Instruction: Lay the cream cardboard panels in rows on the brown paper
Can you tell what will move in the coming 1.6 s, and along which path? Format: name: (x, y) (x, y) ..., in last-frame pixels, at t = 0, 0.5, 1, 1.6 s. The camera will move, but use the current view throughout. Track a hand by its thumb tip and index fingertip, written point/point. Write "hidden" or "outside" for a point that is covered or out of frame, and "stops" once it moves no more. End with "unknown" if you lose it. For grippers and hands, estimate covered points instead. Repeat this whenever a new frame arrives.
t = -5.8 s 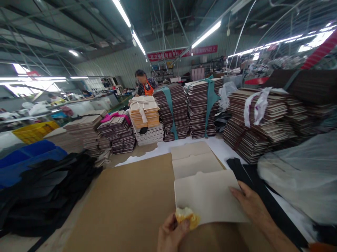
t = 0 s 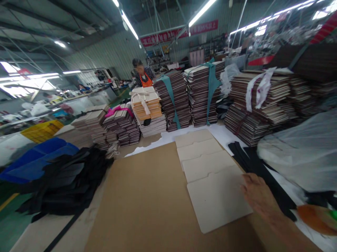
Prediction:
cream cardboard panel: (220, 199) (213, 186) stops
right hand: (240, 184)/(237, 179) (275, 246)/(266, 224) unknown

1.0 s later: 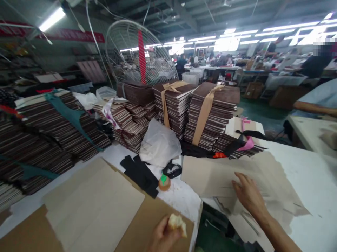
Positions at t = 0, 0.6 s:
right hand: (234, 181)/(234, 174) (212, 170)/(212, 158)

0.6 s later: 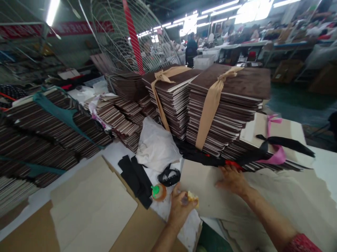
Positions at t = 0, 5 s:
piece of yellow bread: (192, 198) outside
left hand: (195, 202)/(192, 200) outside
right hand: (218, 183)/(219, 166) outside

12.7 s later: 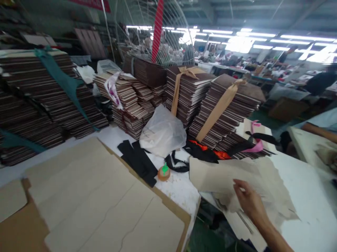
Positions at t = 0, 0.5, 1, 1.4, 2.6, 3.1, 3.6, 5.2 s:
stack of cream cardboard panels: (216, 176) (216, 176) (214, 175) (225, 174) hidden hidden hidden hidden
right hand: (234, 185)/(232, 181) (231, 170)/(237, 162) (234, 168)/(239, 160) (239, 170)/(234, 166) unknown

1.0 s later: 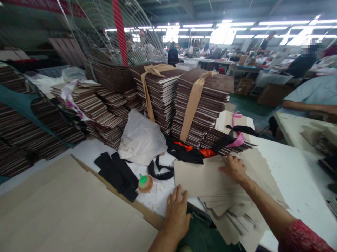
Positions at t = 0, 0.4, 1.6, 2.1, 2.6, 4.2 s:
stack of cream cardboard panels: (201, 178) (208, 177) hidden hidden hidden hidden
right hand: (221, 167)/(227, 157) (223, 170)/(219, 166) unknown

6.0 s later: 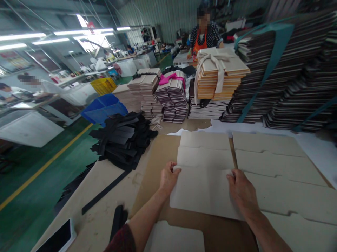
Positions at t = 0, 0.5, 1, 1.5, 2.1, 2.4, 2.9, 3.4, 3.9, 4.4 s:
stack of cream cardboard panels: (176, 239) (176, 239) (176, 239) (176, 239) (176, 239) (176, 239) (176, 239) (176, 239) outside outside
cream cardboard panel: hidden hidden outside outside (206, 234) (206, 228) (210, 239) stops
left hand: (179, 170)/(176, 166) (172, 212)/(167, 188) outside/(153, 241) outside (177, 206)/(175, 201) (178, 200)/(176, 195) outside/(157, 233) outside outside outside
right hand: (230, 175)/(231, 173) (212, 215)/(213, 205) outside unknown

